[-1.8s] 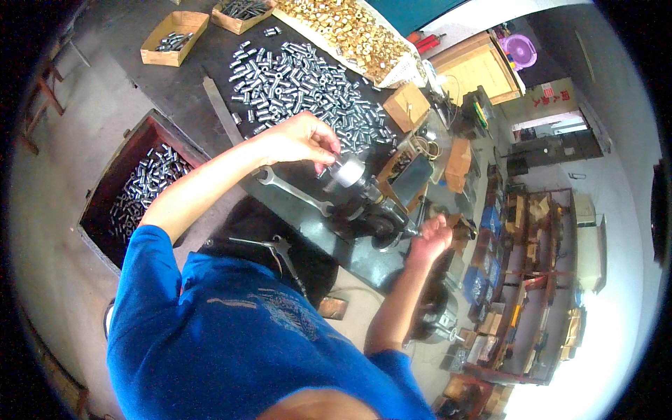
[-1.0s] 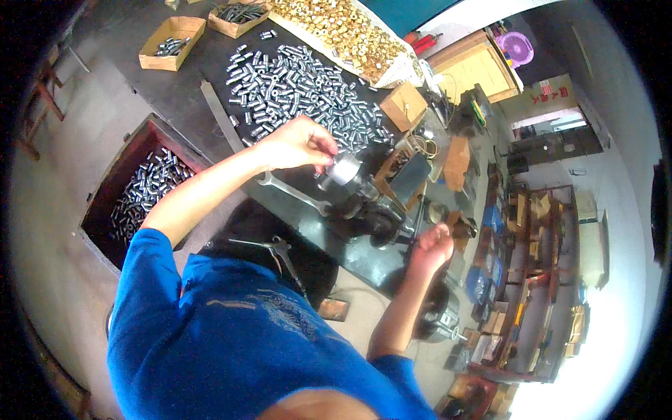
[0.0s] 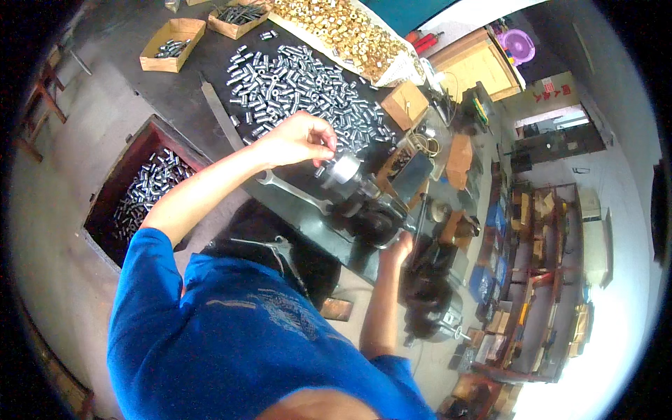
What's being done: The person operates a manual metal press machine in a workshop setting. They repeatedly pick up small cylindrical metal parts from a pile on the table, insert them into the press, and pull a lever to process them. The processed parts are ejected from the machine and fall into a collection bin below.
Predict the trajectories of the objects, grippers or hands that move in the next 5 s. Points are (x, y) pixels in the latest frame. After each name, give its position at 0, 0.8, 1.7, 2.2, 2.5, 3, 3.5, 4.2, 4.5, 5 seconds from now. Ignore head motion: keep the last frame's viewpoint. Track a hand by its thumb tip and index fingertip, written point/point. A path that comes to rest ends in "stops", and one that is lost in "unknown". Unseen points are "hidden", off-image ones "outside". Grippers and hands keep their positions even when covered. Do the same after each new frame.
metal hand crank: (397, 237) (391, 244) (390, 242) (388, 244) (387, 246) (390, 248) (417, 232) (400, 254) (416, 232) (417, 227)
small steel cylindrical part: hidden hidden hidden hidden (319, 162) (334, 159) (331, 158) (335, 160) stops
left hand: (332, 155)/(333, 150) (325, 154)/(329, 148) (276, 165)/(273, 161) (315, 182)/(313, 177) (314, 169)/(316, 163) (329, 156)/(335, 152) (330, 151)/(331, 153) (334, 154)/(336, 154) (336, 154)/(335, 157) (340, 150)/(329, 165)
right hand: (406, 228)/(400, 224) (404, 241)/(401, 238) (404, 242)/(400, 239) (401, 242)/(398, 239) (401, 243)/(398, 241) (405, 250)/(401, 246) (447, 221)/(442, 217) (428, 251)/(423, 249) (447, 220)/(442, 217) (447, 217)/(441, 213)

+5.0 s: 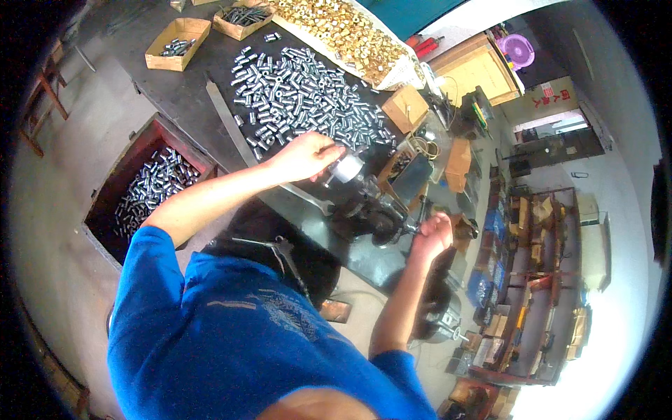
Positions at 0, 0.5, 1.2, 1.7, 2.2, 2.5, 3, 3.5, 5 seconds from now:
metal hand crank: (417, 229) (414, 232) (414, 228) (410, 223) (406, 222) (392, 241) (396, 237) (411, 243) (383, 243)
left hand: (343, 152)/(332, 166) (340, 150)/(327, 165) (340, 149)/(326, 163) (342, 149)/(332, 163) (342, 151)/(329, 163) (342, 152)/(334, 161) (342, 149)/(330, 161) (340, 145)/(329, 163) (217, 153)/(218, 148)
right hand: (446, 219)/(441, 215) (447, 223)/(443, 221) (444, 216)/(437, 214) (432, 209)/(424, 207) (415, 214)/(409, 211) (402, 241)/(397, 239) (402, 233)/(398, 232) (448, 237)/(442, 235) (403, 237)/(398, 232)

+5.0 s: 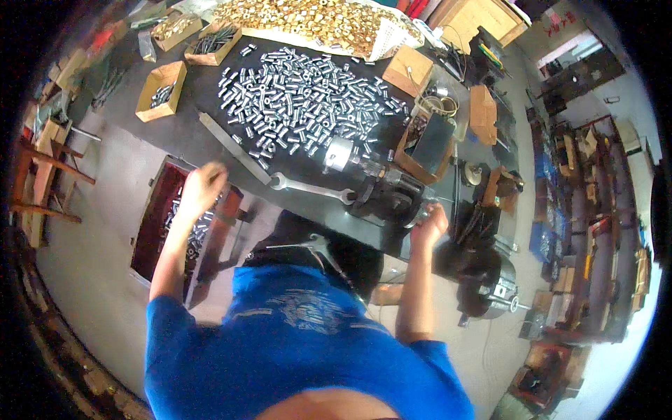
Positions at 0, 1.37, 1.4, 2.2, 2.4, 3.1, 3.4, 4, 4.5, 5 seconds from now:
metal hand crank: (419, 218) (427, 224) (424, 229) (436, 209) (426, 230) (445, 200) (429, 230) (443, 211) (437, 195) (424, 233)
small steel cylindrical part: hidden (334, 148) (333, 148) (333, 147) (330, 148) (333, 146) (330, 150) (325, 147) (315, 147) hidden
left hand: (226, 175)/(225, 171) (327, 149)/(333, 142) (327, 150)/(333, 142) (326, 149)/(330, 144) (324, 152)/(330, 145) (328, 151)/(333, 144) (327, 147)/(328, 151) (323, 141)/(321, 150) (308, 141)/(307, 149) (197, 196)/(196, 197)
right hand: (438, 207)/(432, 203) (444, 221)/(438, 220) (445, 223)/(439, 222) (442, 200)/(437, 200) (454, 225)/(447, 225) (479, 185)/(473, 185) (456, 223)/(449, 224) (484, 203)/(475, 200) (447, 181)/(440, 181) (461, 232)/(449, 230)

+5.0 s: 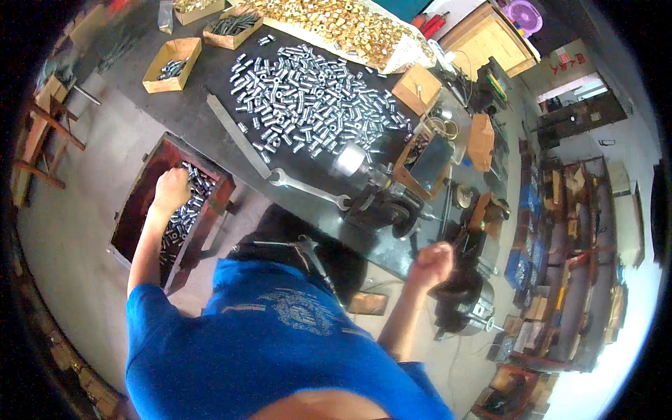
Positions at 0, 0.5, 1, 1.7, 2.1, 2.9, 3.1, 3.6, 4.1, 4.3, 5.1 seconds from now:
metal hand crank: (415, 247) (416, 229) (417, 236) (418, 246) (438, 223) (441, 216) (438, 209) (434, 206) (420, 242) (418, 232) (413, 244)
small steel cylindrical part: hidden hidden (336, 149) (341, 151) (340, 151) (344, 151) (346, 151) (347, 149) (340, 152) (340, 152) (322, 142)
left hand: (193, 178)/(192, 179) (316, 166)/(318, 161) (332, 142)/(335, 146) (335, 150)/(341, 147) (332, 151)/(342, 146) (337, 151)/(343, 146) (338, 153)/(346, 147) (338, 152)/(343, 149) (339, 146)/(337, 153) (338, 144)/(333, 154) (319, 135)/(310, 147)
right hand: (450, 250)/(439, 247) (428, 226)/(424, 223) (428, 233)/(425, 231) (444, 245)/(440, 242) (469, 210)/(465, 210) (471, 211)/(465, 212) (456, 191)/(452, 190) (448, 190)/(444, 188) (452, 241)/(445, 241) (431, 226)/(426, 226) (441, 241)/(433, 241)

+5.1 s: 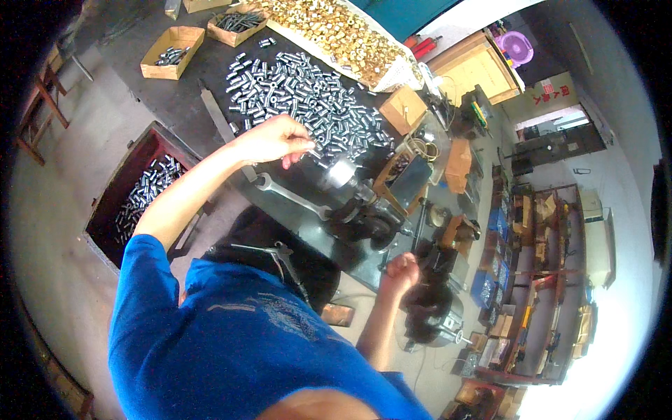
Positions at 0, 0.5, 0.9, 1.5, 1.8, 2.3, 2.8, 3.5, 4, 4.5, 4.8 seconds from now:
metal hand crank: (387, 258) (408, 231) (397, 256) (385, 250) (385, 253) (387, 258) (415, 231) (407, 250) (414, 240) (403, 233) (411, 241)
small steel cylindrical part: hidden hidden hidden (303, 149) (319, 153) (330, 162) (328, 162) (332, 163) (332, 162) (330, 164) (325, 162)
left hand: (312, 145)/(301, 156) (186, 176)/(183, 180) (241, 160)/(243, 159) (283, 163)/(288, 153) (313, 160)/(318, 154) (327, 162)/(331, 157) (326, 158)/(329, 155) (327, 164)/(332, 160) (327, 163)/(332, 159) (326, 160)/(330, 156) (320, 159)/(324, 154)
right hand: (414, 257)/(407, 256) (443, 223)/(438, 219) (428, 260)/(420, 257) (405, 252)/(397, 249) (403, 252)/(397, 250) (407, 258)/(403, 255) (441, 220)/(438, 217) (440, 244)/(434, 246) (447, 236)/(442, 234) (415, 220)/(408, 216) (446, 237)/(439, 235)

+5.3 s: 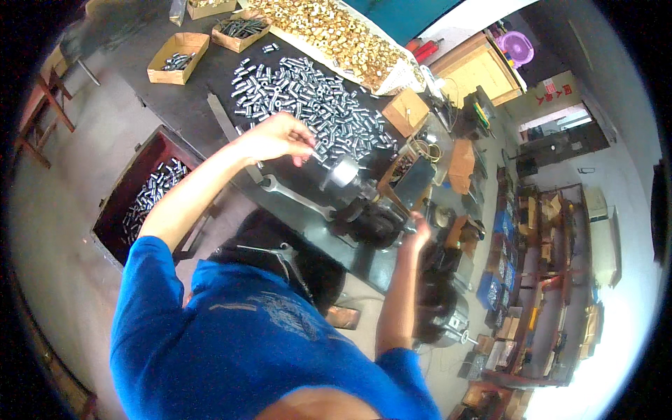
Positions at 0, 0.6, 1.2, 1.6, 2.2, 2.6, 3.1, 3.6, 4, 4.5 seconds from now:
metal hand crank: (408, 226) (386, 259) (388, 250) (390, 250) (390, 250) (392, 250) (398, 261) (415, 230) (395, 259) (417, 238)
small steel cylindrical part: hidden hidden hidden hidden (264, 152) (335, 159) stops
left hand: (309, 152)/(311, 148) (212, 164)/(213, 158) (245, 156)/(248, 152) (246, 156)/(249, 150) (262, 160)/(261, 155) (330, 162)/(336, 158) (333, 164)/(336, 162) (330, 162)/(333, 159) (332, 162)/(334, 161) (336, 159)/(334, 165)
right hand: (423, 217)/(417, 214) (409, 258)/(405, 254) (403, 248)/(401, 246) (403, 249)/(402, 247) (402, 249)/(401, 246) (404, 251)/(401, 248) (426, 261)/(420, 258) (432, 220)/(427, 214) (422, 259)/(417, 256) (450, 226)/(444, 221)

